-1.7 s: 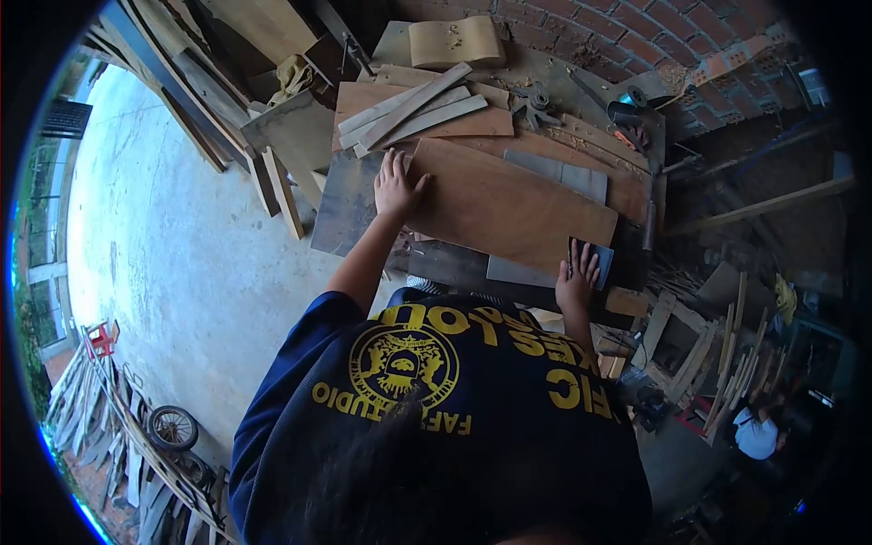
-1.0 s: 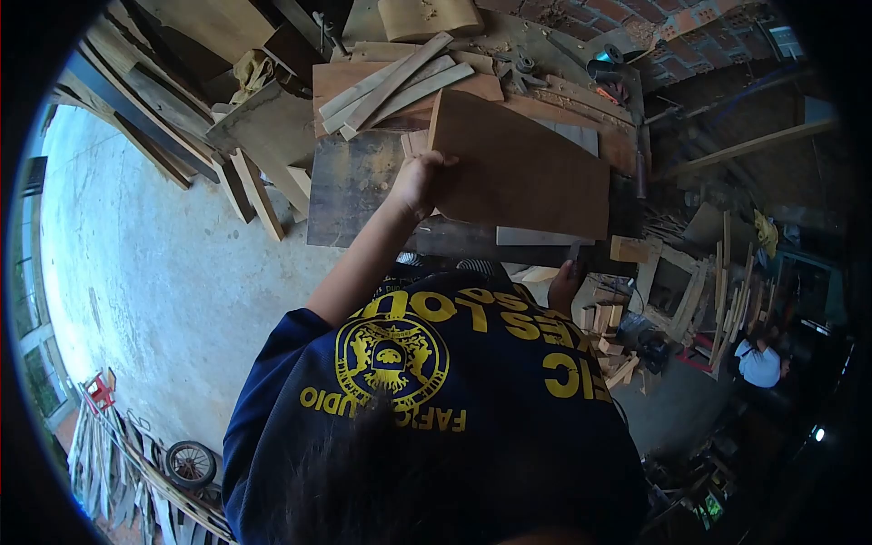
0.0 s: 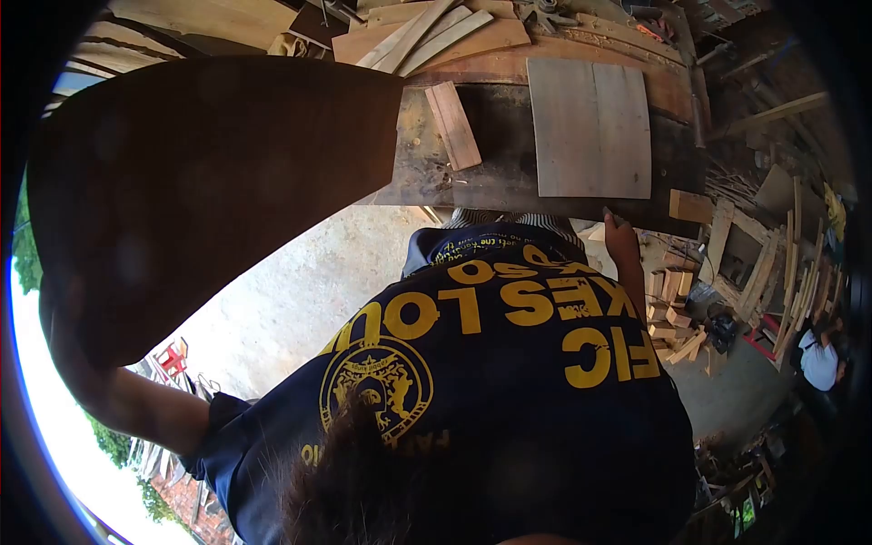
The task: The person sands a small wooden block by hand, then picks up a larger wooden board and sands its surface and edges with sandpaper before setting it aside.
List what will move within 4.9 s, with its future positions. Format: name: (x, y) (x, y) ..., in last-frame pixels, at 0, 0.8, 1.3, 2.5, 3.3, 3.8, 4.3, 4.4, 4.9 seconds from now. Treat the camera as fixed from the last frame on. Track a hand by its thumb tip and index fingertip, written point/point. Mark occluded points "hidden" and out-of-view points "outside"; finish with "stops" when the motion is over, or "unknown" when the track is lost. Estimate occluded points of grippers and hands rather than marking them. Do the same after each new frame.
wide orange-brown wooden board: (218, 191) (256, 159) (236, 224) (310, 235) (317, 171) stops
long narrow brown wooden board: (302, 165) (302, 165) (302, 165) (302, 165) (302, 165) (294, 149) (318, 190) (326, 195) (324, 282)
dark folded sandpaper: (608, 214) (608, 214) (587, 206) (333, 124) (340, 126) (337, 125) (333, 125) (333, 124) (378, 95)
left hand: (72, 284)/(60, 245) (159, 167)/(158, 162) (153, 293)/(157, 285) (302, 256)/(303, 259) (328, 187)/(328, 181) (347, 143)/(350, 132) (347, 212)/(356, 204) (352, 224)/(363, 215) (320, 316)/(321, 306)
right hand: (608, 213)/(612, 226) (610, 210)/(609, 216) (584, 204)/(593, 212) (342, 145)/(320, 142) (350, 146)/(327, 143) (346, 145)/(327, 143) (341, 146)/(324, 143) (340, 146)/(324, 143) (383, 95)/(397, 107)

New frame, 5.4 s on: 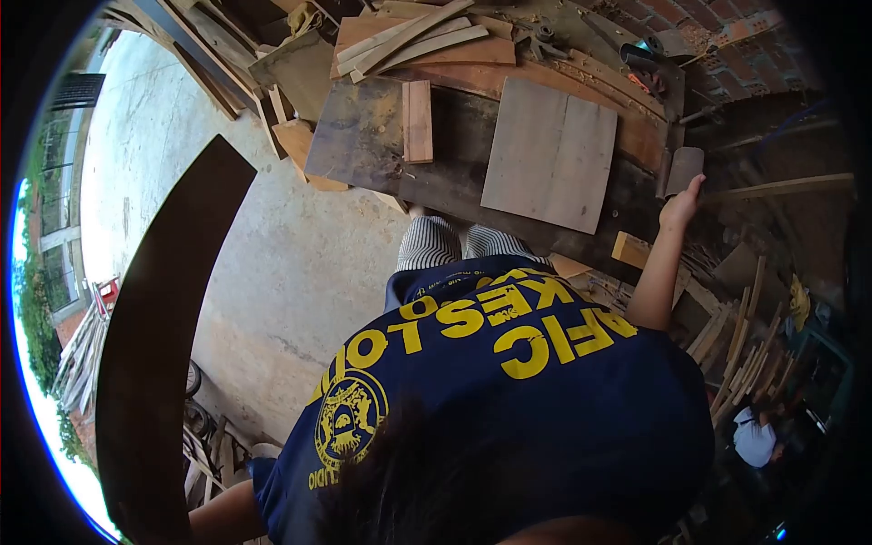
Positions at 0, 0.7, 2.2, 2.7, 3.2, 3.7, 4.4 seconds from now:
long narrow brown wooden board: (157, 320) (461, 185) (471, 171) (480, 155) (476, 160) (493, 144) (467, 141)
dark folded sandpaper: (684, 170) (605, 193) (580, 112) (601, 118) (579, 107) (422, 149) (383, 143)
left hand: (149, 413)/(141, 395) (330, 217)/(346, 209) (333, 190)/(363, 193) (338, 182)/(367, 187) (341, 184)/(376, 188) (325, 172)/(367, 167) (293, 166)/(349, 146)
right hand: (700, 173)/(688, 166) (616, 195)/(612, 189) (532, 108)/(531, 97) (553, 112)/(552, 96) (544, 114)/(540, 98) (404, 188)/(386, 164) (353, 185)/(340, 160)

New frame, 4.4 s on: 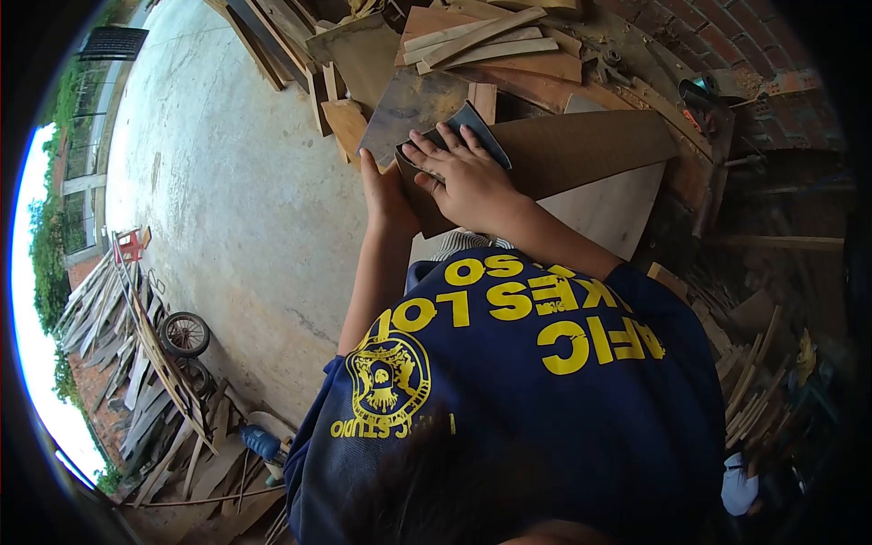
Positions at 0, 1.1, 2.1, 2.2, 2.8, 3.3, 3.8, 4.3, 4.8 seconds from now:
long narrow brown wooden board: (534, 155) (550, 151) (567, 161) (571, 160) (558, 162) (563, 154) (543, 165) (544, 170) (564, 163)
dark folded sandpaper: (458, 144) (478, 150) (526, 171) (526, 175) (565, 153) (491, 159) (647, 134) (660, 139) (552, 128)
left hand: (360, 151)/(418, 140) (372, 131)/(425, 121) (400, 156)/(428, 148) (401, 157)/(429, 149) (397, 155)/(425, 147) (392, 145)/(421, 139) (386, 149)/(425, 145) (389, 164)/(426, 158) (384, 156)/(427, 153)
right hand: (422, 182)/(411, 154) (433, 196)/(418, 155) (507, 203)/(492, 174) (513, 202)/(495, 175) (549, 179)/(536, 151) (481, 208)/(455, 182) (608, 123)/(603, 107) (626, 124)/(622, 110) (531, 156)/(518, 131)

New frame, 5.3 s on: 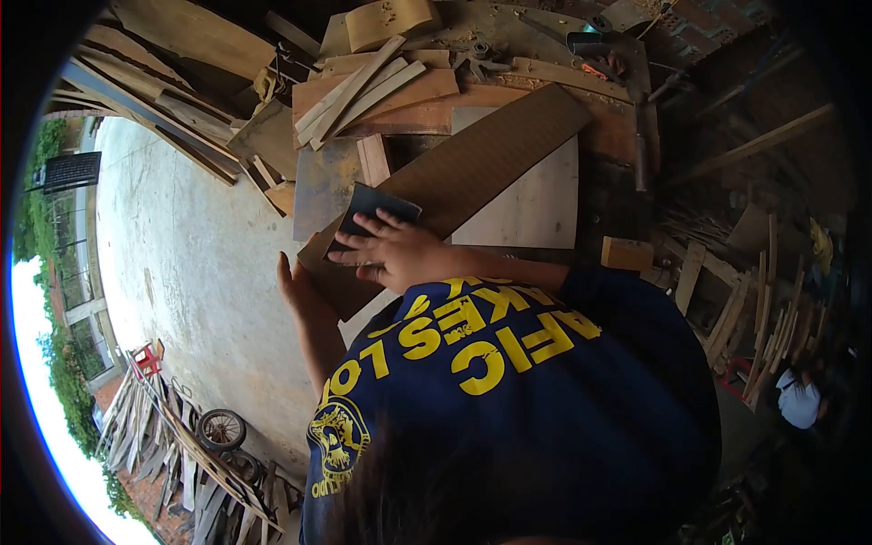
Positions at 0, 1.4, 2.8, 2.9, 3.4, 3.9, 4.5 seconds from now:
long narrow brown wooden board: (447, 184) (456, 185) (436, 206) (431, 210) (435, 214) (424, 209) (434, 204)
dark folded sandpaper: (373, 218) (454, 202) (417, 219) (512, 139) (360, 275) (435, 191) (411, 221)
left hand: (279, 255)/(317, 234) (289, 260)/(321, 242) (299, 256)/(327, 244) (302, 256)/(328, 245) (305, 263)/(330, 250) (313, 248)/(340, 238) (322, 252)/(349, 238)
right hand: (370, 264)/(347, 243) (460, 223)/(439, 194) (428, 236)/(408, 209) (506, 157)/(502, 130) (369, 298)/(340, 283) (418, 222)/(411, 193) (392, 247)/(394, 219)

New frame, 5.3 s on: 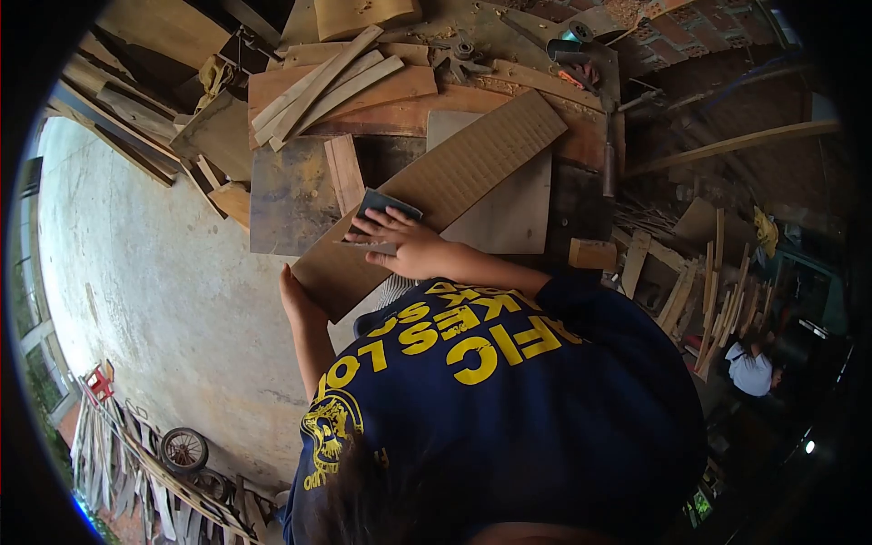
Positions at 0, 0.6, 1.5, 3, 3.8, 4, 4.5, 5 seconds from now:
long narrow brown wooden board: (436, 193) (422, 210) (422, 208) (411, 201) (411, 198) (402, 202) (418, 199) (408, 192)
dark folded sandpaper: (383, 219) (482, 140) (539, 194) (474, 170) (382, 195) (438, 150) (381, 173) (322, 244)
left hand: (286, 264)/(309, 253) (291, 268)/(313, 261) (279, 276)/(293, 261) (276, 278)/(290, 244) (246, 289)/(282, 237) (245, 285)/(280, 234) (256, 280)/(289, 233) (246, 277)/(281, 227)
right hand: (375, 252)/(358, 227) (459, 165)/(456, 138) (534, 195)/(534, 194) (448, 197)/(443, 166) (374, 231)/(354, 195) (399, 175)/(397, 139) (353, 214)/(342, 180) (306, 283)/(279, 246)

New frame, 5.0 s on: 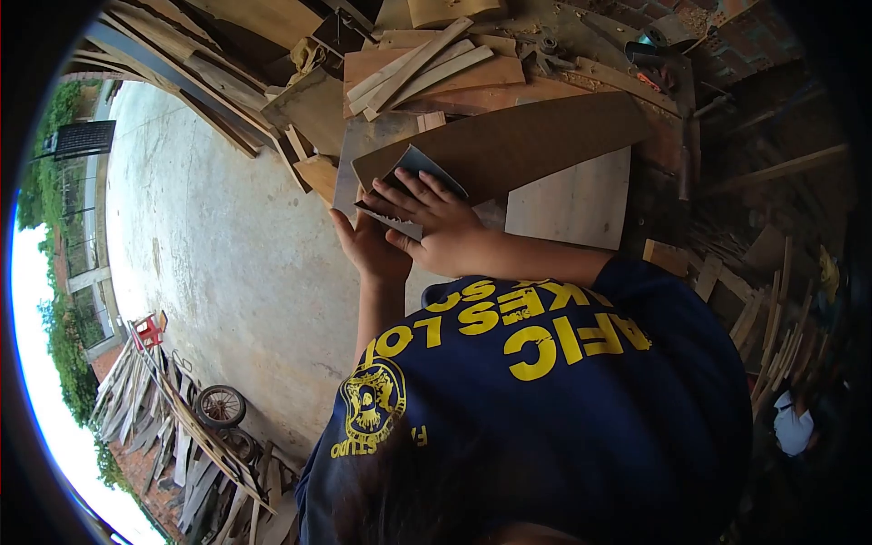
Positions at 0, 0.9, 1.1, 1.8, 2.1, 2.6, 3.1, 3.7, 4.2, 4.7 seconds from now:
long narrow brown wooden board: (497, 154) (494, 163) (514, 151) (508, 155) (510, 152) (500, 157) (493, 159) (514, 157) (518, 143) (517, 151)
dark folded sandpaper: (411, 188) (569, 101) (414, 191) (555, 146) (471, 147) (420, 128) (396, 192) (445, 204) (580, 117) (584, 104)
left hand: (332, 210)/(373, 172) (362, 203)/(384, 181) (356, 201)/(384, 177) (337, 204)/(373, 169) (336, 207)/(373, 168) (336, 211)/(372, 168) (338, 214)/(372, 173) (367, 211)/(385, 183) (383, 183)/(380, 163) (382, 194)/(392, 185)
right hand: (390, 223)/(370, 184) (543, 107)/(550, 94) (407, 217)/(391, 176) (535, 165)/(535, 134) (456, 185)/(446, 147) (399, 166)/(391, 129) (389, 234)/(366, 195) (443, 230)/(428, 192) (566, 132)/(573, 110) (572, 114)/(577, 98)

